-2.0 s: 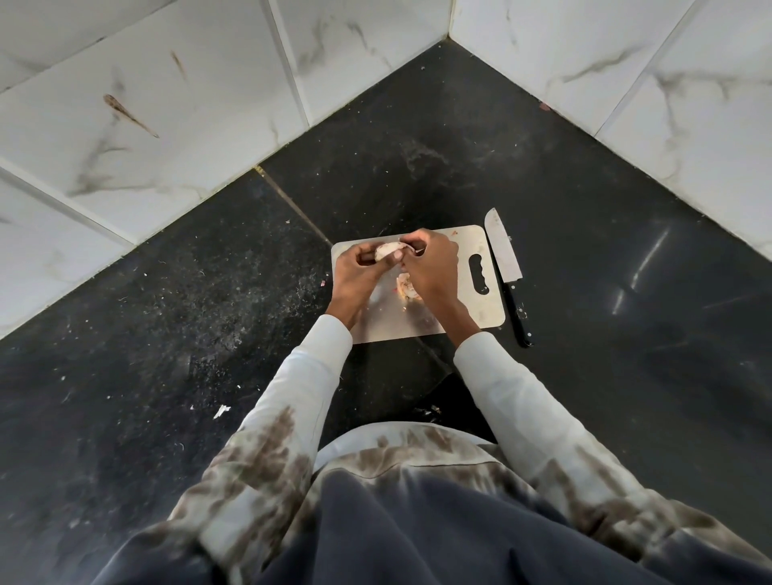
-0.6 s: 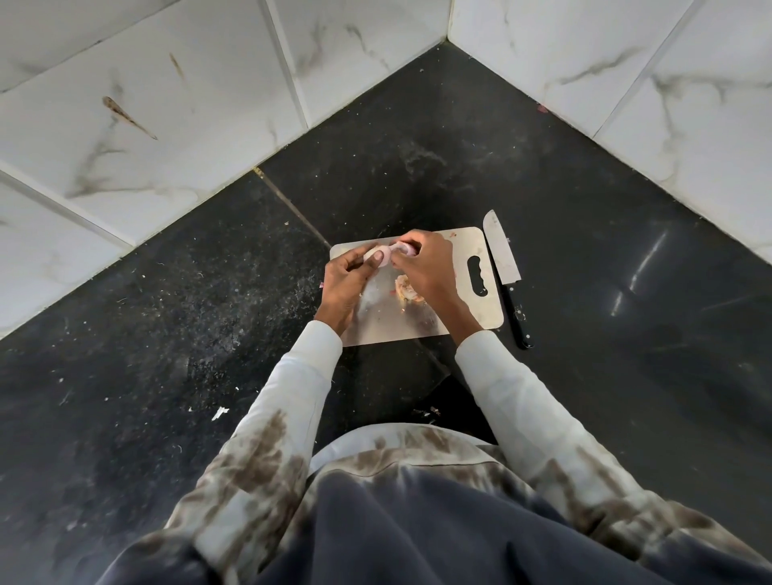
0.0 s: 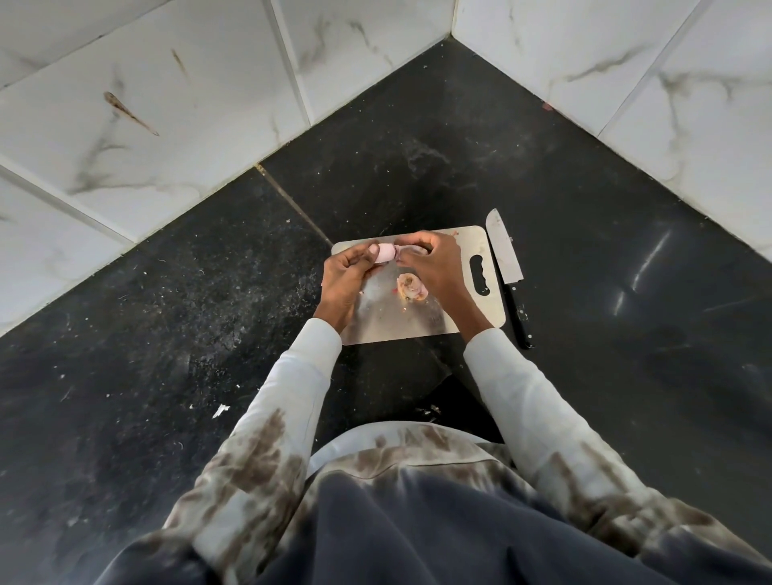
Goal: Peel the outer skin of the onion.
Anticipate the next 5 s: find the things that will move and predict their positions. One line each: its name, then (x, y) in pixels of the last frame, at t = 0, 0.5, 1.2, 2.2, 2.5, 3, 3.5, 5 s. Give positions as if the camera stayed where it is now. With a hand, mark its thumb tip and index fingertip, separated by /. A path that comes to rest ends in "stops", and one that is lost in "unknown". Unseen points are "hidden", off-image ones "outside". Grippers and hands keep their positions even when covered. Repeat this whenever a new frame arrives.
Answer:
large pale pink onion: (384, 253) (381, 247) (383, 252) (374, 242) (369, 242) (373, 245) (377, 246) (373, 255)
pale pink onion skin layer: (410, 251) (411, 246) (412, 250) (394, 242) (396, 243) (399, 241) (403, 248) (419, 248)
left hand: (377, 254)/(379, 250) (374, 247)/(377, 242) (384, 252)/(382, 244) (367, 240)/(374, 245) (357, 238)/(371, 243) (362, 240)/(375, 247) (370, 235)/(378, 250) (364, 245)/(371, 258)

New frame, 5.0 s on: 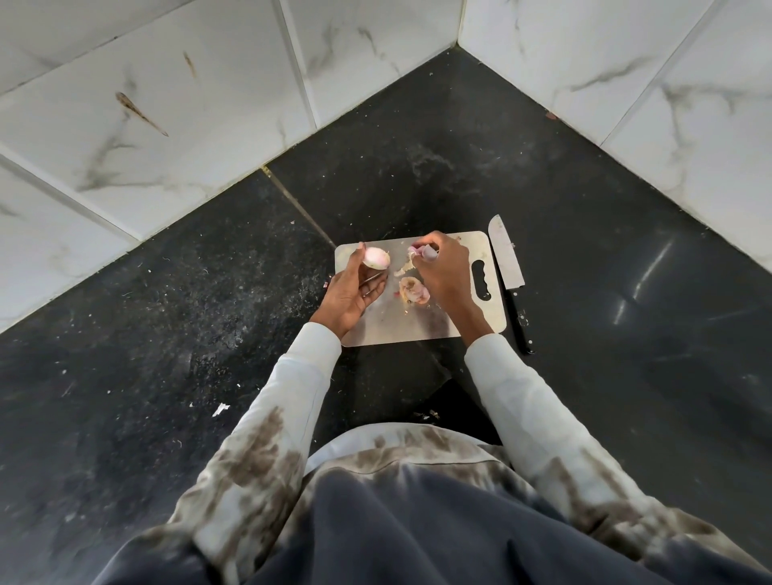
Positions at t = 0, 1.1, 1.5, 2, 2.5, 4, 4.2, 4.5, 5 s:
pale pink onion skin layer: (422, 252) (398, 265) stops
left hand: (367, 247)/(374, 261) (368, 249)/(376, 252) (368, 246)/(377, 252) (367, 255)/(373, 254) (369, 255)/(378, 255) (372, 249)/(384, 249) (367, 250)/(379, 250) stops
right hand: (410, 248)/(417, 244) (389, 250)/(392, 245) (393, 249)/(403, 245) (392, 248)/(399, 246) (399, 247)/(403, 245) (396, 247)/(405, 242) (403, 243)/(405, 241) (393, 248)/(398, 242) (393, 243)/(398, 241)

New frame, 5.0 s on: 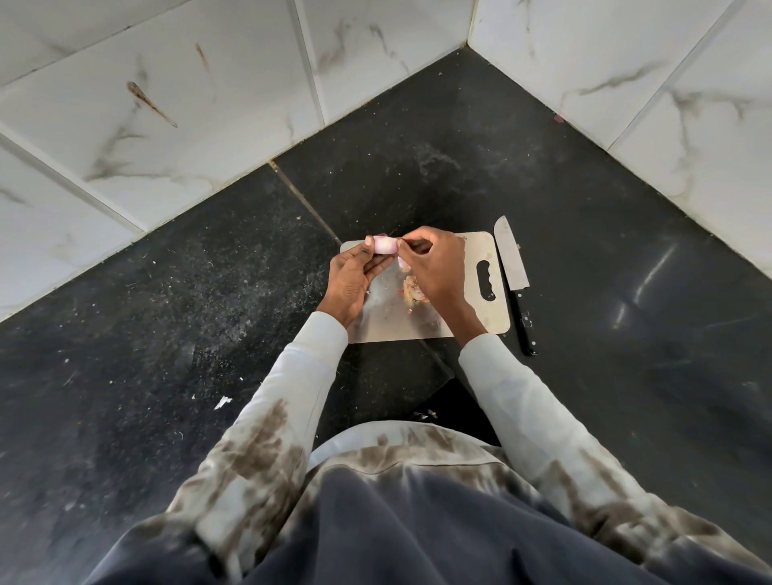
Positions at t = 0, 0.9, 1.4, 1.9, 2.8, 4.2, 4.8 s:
large pale pink onion: (385, 245) (386, 246) (383, 243) (382, 247) (370, 248) (368, 260) (369, 259)
left hand: (370, 246)/(384, 247) (373, 246)/(384, 249) (370, 245)/(380, 246) (369, 246)/(379, 247) (355, 250)/(375, 251) (365, 269)/(360, 248) (384, 213)/(384, 212)
right hand: (400, 241)/(405, 239) (396, 247)/(404, 243) (402, 243)/(403, 238) (402, 242)/(405, 240) (411, 246)/(415, 254) (481, 267)/(469, 250) (467, 279)/(456, 270)

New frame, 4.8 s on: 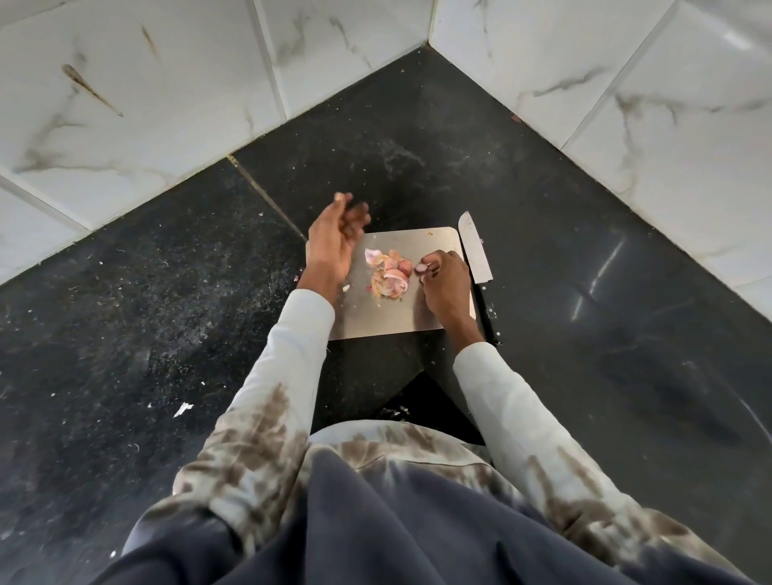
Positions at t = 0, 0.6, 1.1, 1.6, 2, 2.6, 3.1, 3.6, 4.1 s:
small purple onion: (421, 268) (417, 267) (413, 248) (382, 237) (385, 236) (381, 238) (383, 241) (386, 240) (390, 243)
left hand: (350, 208)/(349, 208) (409, 264)/(403, 249) (417, 250)/(411, 240) (380, 238)/(374, 222) (384, 238)/(375, 234) (370, 242)/(372, 234) (353, 253)/(356, 244) (359, 219)/(373, 225) (389, 229)/(384, 232)
right hand: (434, 273)/(423, 265) (432, 268)/(428, 260) (439, 245)/(430, 243) (380, 238)/(386, 229) (380, 240)/(391, 227) (375, 244)/(388, 233) (378, 244)/(390, 233) (383, 247)/(391, 239) (385, 246)/(397, 235)

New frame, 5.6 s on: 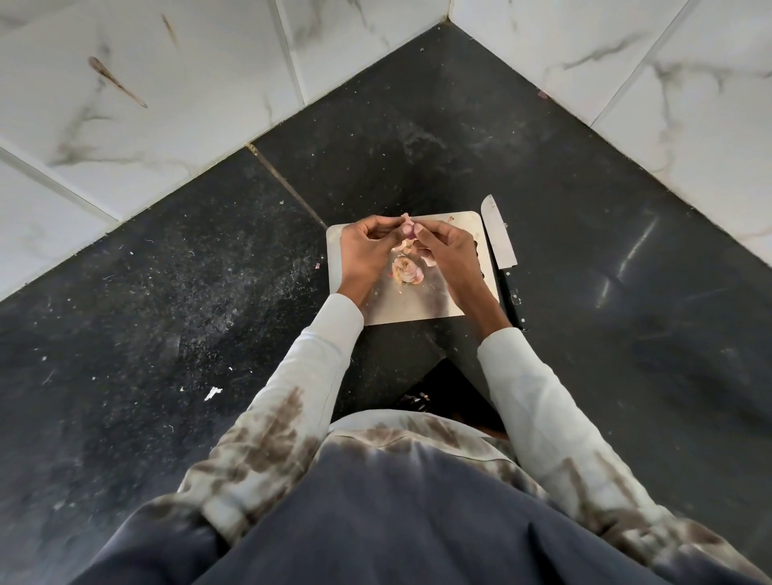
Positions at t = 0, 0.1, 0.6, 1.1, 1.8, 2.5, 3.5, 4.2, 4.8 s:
small purple onion: (409, 229) (409, 229) (409, 226) (414, 229) (425, 229) (402, 216) (405, 218) (392, 213) (390, 217)
left hand: (408, 230)/(401, 223) (405, 229)/(401, 223) (398, 223)/(397, 219) (396, 227)/(392, 221) (394, 241)/(396, 228) (387, 219)/(398, 216) (398, 224)/(398, 215) (394, 221)/(391, 212) (391, 224)/(389, 215)
right hand: (419, 230)/(415, 225) (418, 230)/(415, 225) (410, 228)/(412, 222) (421, 228)/(413, 223) (435, 232)/(421, 221) (408, 224)/(414, 208) (405, 225)/(415, 209) (404, 212)/(406, 206) (401, 217)/(405, 212)

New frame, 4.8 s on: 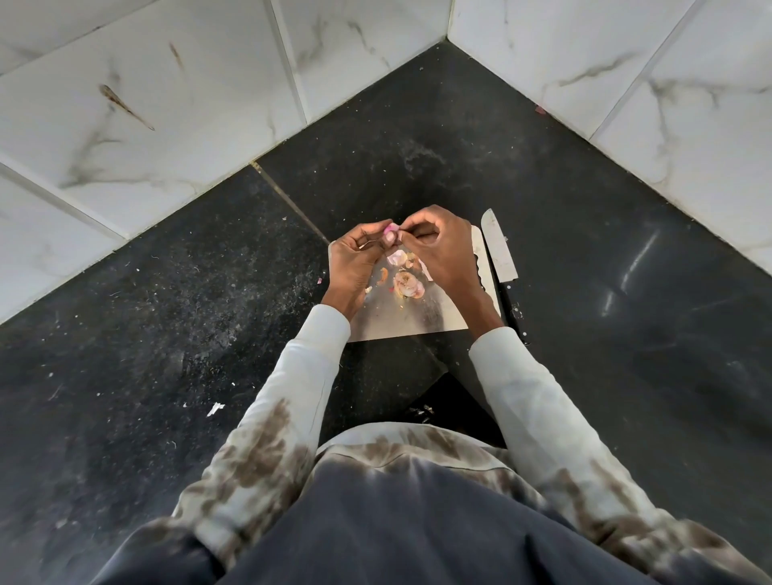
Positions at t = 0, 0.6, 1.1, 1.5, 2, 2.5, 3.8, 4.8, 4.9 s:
right hand: (401, 233)/(405, 228) (396, 228)/(402, 227) (393, 231)/(397, 226) (391, 237)/(397, 230) (389, 237)/(396, 235) (405, 245)/(412, 242) (412, 229)/(410, 225) (401, 233)/(409, 233) (407, 233)/(413, 231)

